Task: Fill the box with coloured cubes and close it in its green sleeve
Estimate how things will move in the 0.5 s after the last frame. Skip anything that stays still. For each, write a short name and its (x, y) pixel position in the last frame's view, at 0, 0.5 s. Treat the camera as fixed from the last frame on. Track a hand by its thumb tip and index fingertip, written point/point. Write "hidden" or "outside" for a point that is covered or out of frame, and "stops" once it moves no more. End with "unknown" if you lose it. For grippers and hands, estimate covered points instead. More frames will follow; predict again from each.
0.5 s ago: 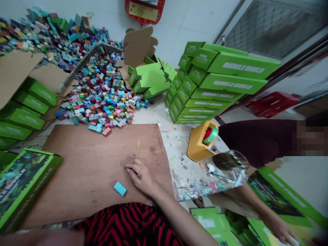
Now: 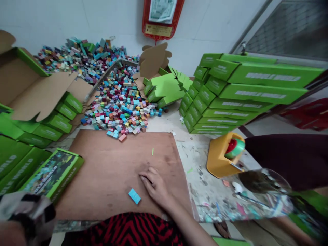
right hand: (143, 177)/(137, 176) (137, 188)/(135, 177)

